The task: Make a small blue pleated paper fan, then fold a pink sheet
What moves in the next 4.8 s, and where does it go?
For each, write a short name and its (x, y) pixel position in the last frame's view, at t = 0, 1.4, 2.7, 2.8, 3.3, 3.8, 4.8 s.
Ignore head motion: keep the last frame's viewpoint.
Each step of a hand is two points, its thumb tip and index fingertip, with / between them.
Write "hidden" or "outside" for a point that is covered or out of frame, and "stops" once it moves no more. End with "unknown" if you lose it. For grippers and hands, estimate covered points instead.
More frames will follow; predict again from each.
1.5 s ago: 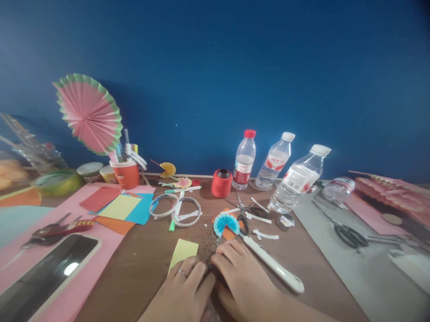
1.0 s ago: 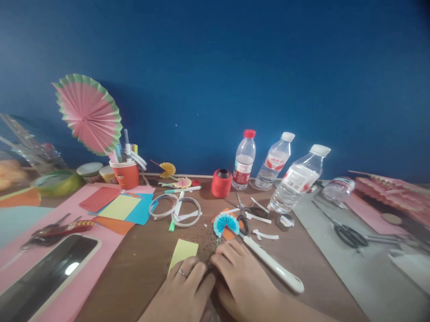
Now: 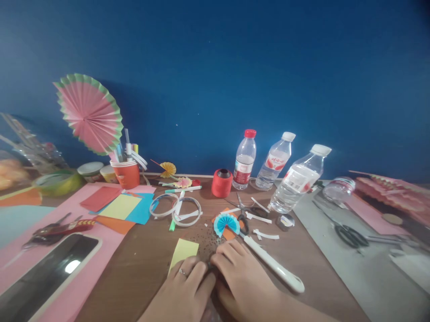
left hand: (207, 294)/(214, 282) (206, 296)/(214, 283) (209, 304)/(213, 273) (208, 303)/(212, 275) (206, 295)/(212, 276) (207, 286)/(213, 277) (204, 304)/(219, 276)
right hand: (218, 278)/(216, 274) (218, 278)/(217, 275) (236, 257)/(234, 260) (239, 256)/(238, 259) (227, 260)/(225, 263) (233, 261)/(227, 265) (236, 270)/(240, 273)

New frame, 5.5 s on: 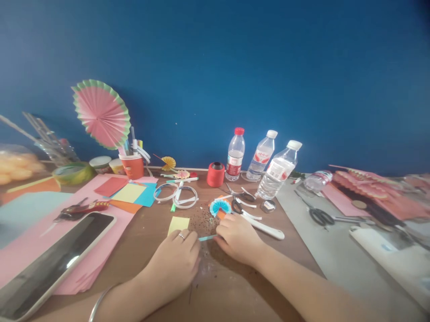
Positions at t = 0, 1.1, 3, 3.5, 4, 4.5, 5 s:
folded light blue paper strip: (206, 238) (212, 255) stops
smartphone in a pale case: (62, 255) (62, 255) (79, 244) (76, 250) (175, 217) (192, 228) (193, 230)
left hand: (197, 253)/(196, 253) (172, 220)/(178, 210) (86, 241)/(80, 218) (76, 257)/(72, 220) (175, 241)/(148, 197) (175, 219)/(182, 205) (178, 221)/(185, 213)
right hand: (216, 237)/(222, 237) (224, 219)/(218, 214) (229, 216)/(222, 212) (229, 216)/(222, 213) (195, 229)/(173, 219) (211, 214)/(188, 213) (209, 217)/(191, 216)

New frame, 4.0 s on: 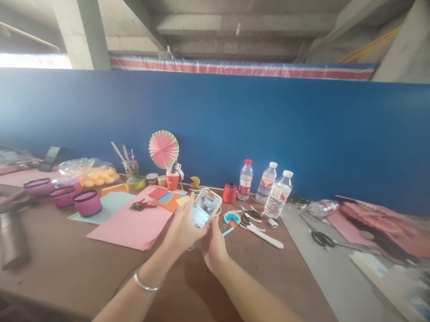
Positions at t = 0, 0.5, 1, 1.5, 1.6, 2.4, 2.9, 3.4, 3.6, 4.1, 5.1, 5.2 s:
smartphone in a pale case: (203, 213) (213, 224) (213, 226) (208, 221) (205, 216) (204, 217) (215, 228) stops
left hand: (205, 222)/(193, 194) (205, 211)/(208, 205) (206, 212)/(210, 210) (202, 210)/(205, 209) (199, 208)/(202, 207) (197, 206)/(201, 206) (210, 215)/(215, 211) stops
right hand: (217, 218)/(203, 212) (227, 214)/(211, 211) (225, 216)/(213, 214) (217, 217)/(208, 214) (208, 224)/(207, 215) (211, 225)/(206, 219) (230, 216)/(221, 215) (227, 217)/(221, 215) (224, 219)/(221, 217) (226, 218)/(221, 216) (223, 224)/(221, 214) (223, 223)/(222, 214)

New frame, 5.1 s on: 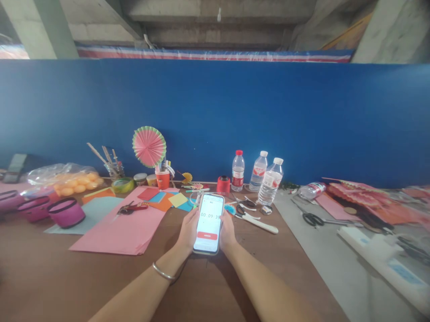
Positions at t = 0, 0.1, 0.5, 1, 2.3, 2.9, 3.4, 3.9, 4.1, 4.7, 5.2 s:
smartphone in a pale case: (209, 223) (209, 223) (209, 224) (209, 224) (196, 212) (197, 214) (197, 214) (197, 215) (197, 214) (196, 215) (195, 218)
left hand: (204, 211)/(207, 210) (204, 212)/(207, 209) (204, 212)/(207, 210) (204, 212)/(207, 209) (190, 206)/(193, 207) (190, 206)/(193, 208) (191, 207)/(193, 209) (191, 207)/(193, 209) (191, 207)/(193, 211) (190, 208)/(193, 208) (187, 203)/(195, 204)
right hand: (218, 218)/(215, 208) (218, 217)/(216, 208) (218, 215)/(216, 207) (218, 215)/(215, 207) (200, 233)/(205, 204) (206, 221)/(205, 208) (205, 222)/(204, 208) (206, 222)/(204, 208) (206, 222)/(204, 208) (203, 226)/(207, 206) (203, 227)/(205, 207)

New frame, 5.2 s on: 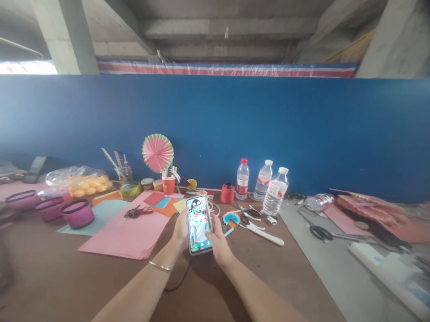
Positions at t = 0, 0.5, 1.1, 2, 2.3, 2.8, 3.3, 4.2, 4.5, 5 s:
smartphone in a pale case: (200, 224) (206, 230) stops
left hand: (192, 209)/(200, 210) (204, 214)/(206, 208) (204, 217)/(207, 209) stops
right hand: (207, 234)/(210, 214) (214, 226)/(211, 216) (214, 224)/(211, 215) (216, 222)/(210, 214) (217, 221)/(210, 214) (213, 227)/(221, 210) (210, 233)/(214, 211) stops

